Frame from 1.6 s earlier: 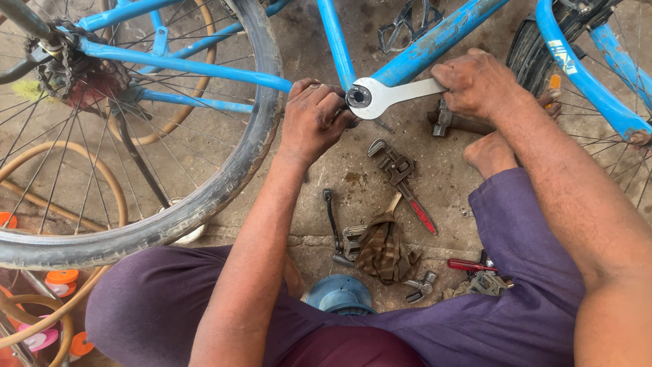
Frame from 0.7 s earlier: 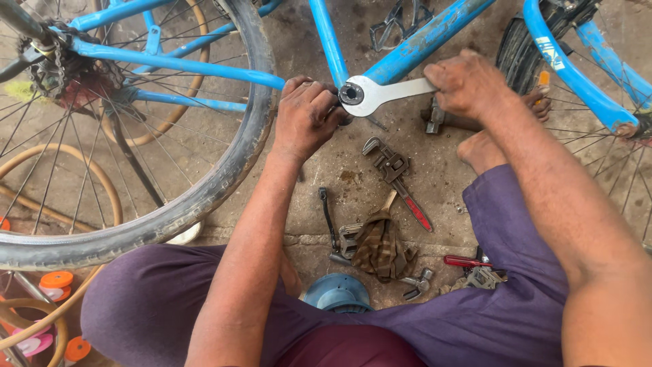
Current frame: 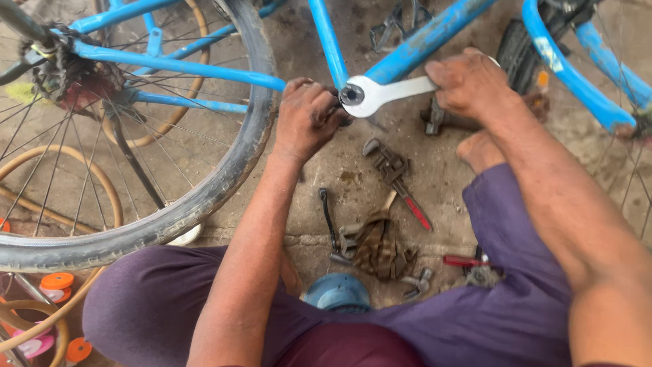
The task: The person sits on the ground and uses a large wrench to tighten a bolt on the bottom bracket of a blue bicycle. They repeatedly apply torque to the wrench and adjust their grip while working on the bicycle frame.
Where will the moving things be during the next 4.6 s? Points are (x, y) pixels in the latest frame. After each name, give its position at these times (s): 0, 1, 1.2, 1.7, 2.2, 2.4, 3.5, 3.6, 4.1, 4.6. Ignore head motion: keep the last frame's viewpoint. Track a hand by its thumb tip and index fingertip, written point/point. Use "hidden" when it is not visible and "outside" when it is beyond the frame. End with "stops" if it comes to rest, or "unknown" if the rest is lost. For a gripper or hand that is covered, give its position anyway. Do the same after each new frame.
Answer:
large silver open-ended wrench: (421, 85) (401, 151) (396, 153) (291, 148) (272, 85) (271, 86) (346, 59) (355, 69) (357, 112) (359, 159)
dark metal bottom bracket cup: (351, 96) (352, 89) (351, 91) (351, 93) (352, 96) (349, 98) (320, 130) (316, 132) (321, 115) (328, 95)
left hand: (347, 115)/(336, 103) outside (147, 39)/(105, 38) (163, 34)/(136, 47) (181, 43)/(183, 50) (174, 28)/(184, 53) outside outside (461, 33)/(448, 39) (402, 240)/(396, 237)
right hand: (441, 93)/(440, 81) (415, 191)/(404, 184) (420, 186)/(405, 184) (257, 145)/(252, 149) (222, 37)/(185, 39) (211, 38)/(177, 48) (420, 53)/(397, 59) (419, 58)/(397, 66) (480, 17)/(462, 10) (409, 159)/(395, 163)

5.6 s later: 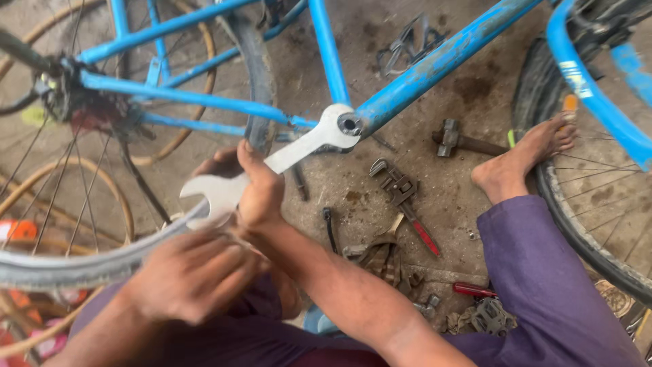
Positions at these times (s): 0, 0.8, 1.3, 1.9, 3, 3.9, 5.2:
large silver open-ended wrench: (275, 165) hidden hidden (345, 186) hidden (264, 215) (473, 126)
right hand: (246, 144)/(225, 157) (296, 158)/(293, 154) outside (335, 199)/(328, 205) (496, 140)/(502, 127) (237, 190)/(233, 181) (431, 135)/(441, 106)

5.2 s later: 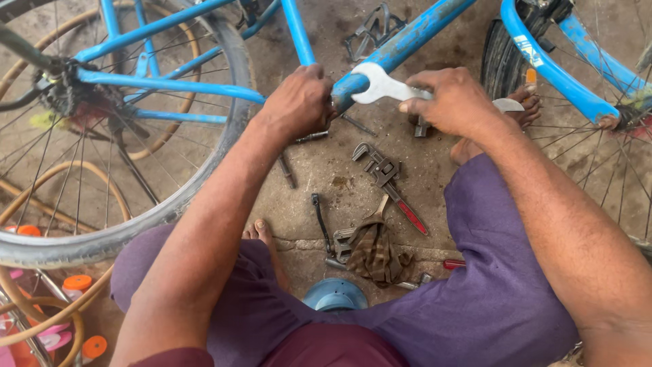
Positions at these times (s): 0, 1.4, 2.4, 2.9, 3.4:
large silver open-ended wrench: (438, 99) (404, 108) (391, 143) (228, 67) (385, 197)
left hand: (333, 108)/(325, 97) (323, 83)/(316, 83) (328, 82)/(321, 81) outside/(161, 28) unknown
right hand: (401, 110)/(409, 84) (369, 118)/(377, 94) (363, 141)/(370, 123) (227, 36)/(206, 31) (379, 176)/(373, 179)

